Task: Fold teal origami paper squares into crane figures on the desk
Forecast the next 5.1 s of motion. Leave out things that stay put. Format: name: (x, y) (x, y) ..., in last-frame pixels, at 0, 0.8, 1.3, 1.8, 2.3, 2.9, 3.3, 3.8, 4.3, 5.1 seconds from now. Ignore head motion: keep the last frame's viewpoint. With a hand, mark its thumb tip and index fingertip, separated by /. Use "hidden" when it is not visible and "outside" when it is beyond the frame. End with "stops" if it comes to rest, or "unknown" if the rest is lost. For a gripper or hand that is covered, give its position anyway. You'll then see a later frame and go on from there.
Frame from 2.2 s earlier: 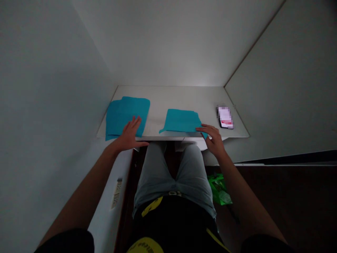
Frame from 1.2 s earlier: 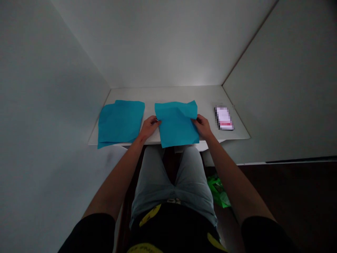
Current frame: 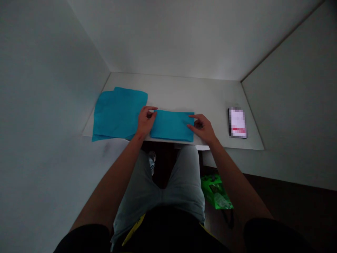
teal origami paper sheet: (172, 126) (177, 123) (178, 125) (178, 125) (178, 132) (178, 130) (178, 131) (177, 130) (179, 131) (179, 137)
left hand: (156, 112)/(157, 109) (167, 124)/(168, 112) (173, 131)/(176, 116) (174, 131)/(178, 121) (174, 146)/(178, 128) (175, 142)/(175, 126) (174, 141)/(175, 128) (170, 135)/(172, 129) (171, 133)/(177, 126) (161, 130)/(161, 126)
right hand: (187, 126)/(188, 118) (192, 123)/(189, 119) (185, 127)/(180, 120) (183, 129)/(179, 120) (184, 152)/(179, 132) (183, 147)/(181, 130) (183, 146)/(180, 129) (184, 143)/(181, 128) (189, 133)/(186, 120) (194, 134)/(192, 131)

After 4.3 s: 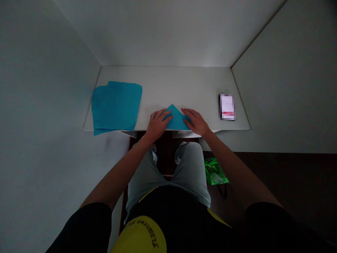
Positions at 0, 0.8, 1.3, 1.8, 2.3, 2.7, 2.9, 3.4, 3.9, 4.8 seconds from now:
left hand: (168, 121)/(173, 115) (159, 119)/(158, 116) (175, 125)/(178, 117) (174, 140)/(176, 120) (162, 130)/(167, 123) (158, 131)/(160, 129) (158, 127)/(160, 125) (158, 123)/(155, 116) (158, 121)/(158, 115) (161, 132)/(162, 123)
right hand: (185, 120)/(181, 108) (188, 120)/(187, 118) (182, 124)/(183, 114) (183, 124)/(183, 122) (183, 118)/(184, 119) (183, 118)/(184, 119) (183, 118)/(184, 118) (184, 119)/(184, 107) (181, 122)/(184, 113) (187, 121)/(184, 120)

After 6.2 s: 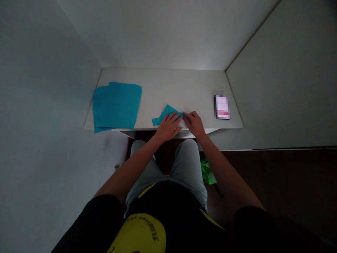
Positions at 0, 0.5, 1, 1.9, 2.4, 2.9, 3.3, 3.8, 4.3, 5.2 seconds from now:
teal origami paper sheet: (168, 112) (170, 115) (170, 115) (170, 119) (172, 118) (171, 118) (172, 117) (172, 114) (175, 114) (177, 115)
left hand: (181, 128)/(182, 117) (162, 119)/(158, 111) (160, 122)/(160, 121) (159, 126)/(160, 127) (161, 126)/(161, 127) (161, 126)/(161, 127) (161, 126)/(160, 127) (167, 127)/(164, 125) (174, 122)/(168, 110) (174, 121)/(170, 113)
right hand: (184, 118)/(181, 114) (181, 125)/(181, 117) (181, 125)/(181, 117) (179, 124)/(181, 120) (180, 122)/(181, 119) (181, 123)/(181, 119) (181, 122)/(182, 117) (177, 115)/(180, 114) (177, 114)/(181, 112) (181, 116)/(181, 114)

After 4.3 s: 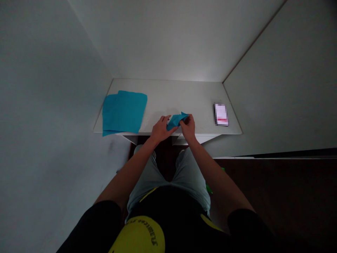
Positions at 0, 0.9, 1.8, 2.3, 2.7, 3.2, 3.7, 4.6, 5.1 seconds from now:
teal origami paper sheet: (177, 120) (179, 121) (181, 123) (186, 118) (181, 117) (185, 117) (179, 122) (176, 126) (176, 125)
left hand: (176, 127)/(171, 117) (176, 126)/(172, 119) (180, 130)/(177, 124) (180, 118)/(179, 118) (176, 116)/(175, 115) (179, 116)/(181, 109) (173, 117)/(176, 113) (175, 128)/(178, 119) (174, 129)/(177, 118)
right hand: (180, 120)/(183, 118) (182, 122)/(183, 120) (180, 126)/(180, 120) (181, 122)/(183, 127) (182, 119)/(183, 117) (185, 120)/(186, 115) (187, 119)/(184, 114) (179, 127)/(176, 122) (179, 129)/(176, 119)

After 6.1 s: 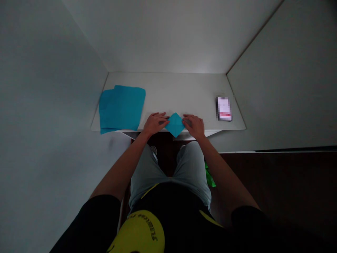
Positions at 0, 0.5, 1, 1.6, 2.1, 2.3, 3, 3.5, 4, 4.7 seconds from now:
teal origami paper sheet: (175, 124) (171, 124) (176, 126) (174, 119) (177, 124) (177, 123) (174, 108) (176, 111) (179, 113) (173, 117)
left hand: (168, 122)/(171, 120) (167, 124)/(173, 118) (171, 133)/(175, 122) (167, 117)/(165, 120) (169, 129)/(175, 121) (170, 130)/(174, 121) (167, 112)/(167, 113) (170, 116)/(169, 108) (172, 119)/(173, 111) (165, 114)/(169, 115)
right hand: (183, 120)/(182, 119) (168, 130)/(170, 117) (181, 130)/(178, 123) (179, 118)/(180, 118) (182, 127)/(177, 120) (175, 132)/(174, 120) (178, 117)/(178, 114) (176, 117)/(177, 120) (177, 116)/(178, 121) (177, 119)/(175, 116)

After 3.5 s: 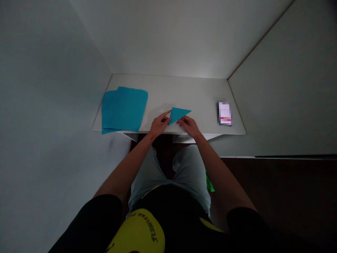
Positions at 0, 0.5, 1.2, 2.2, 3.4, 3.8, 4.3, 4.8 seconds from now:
teal origami paper sheet: (177, 114) (180, 116) (174, 120) (175, 119) (171, 120) (171, 120) (172, 120) (178, 115)
left hand: (171, 118)/(171, 111) (173, 121)/(174, 114) (167, 116)/(170, 117) (171, 114)/(172, 117) (174, 133)/(174, 121) (164, 126)/(162, 115) (163, 123)/(162, 118) (165, 124)/(159, 110)
right hand: (177, 119)/(178, 122) (178, 119)/(179, 123) (178, 122)/(176, 118) (179, 114)/(179, 119) (172, 126)/(171, 117) (182, 125)/(182, 117) (182, 122)/(182, 117) (191, 120)/(189, 120)

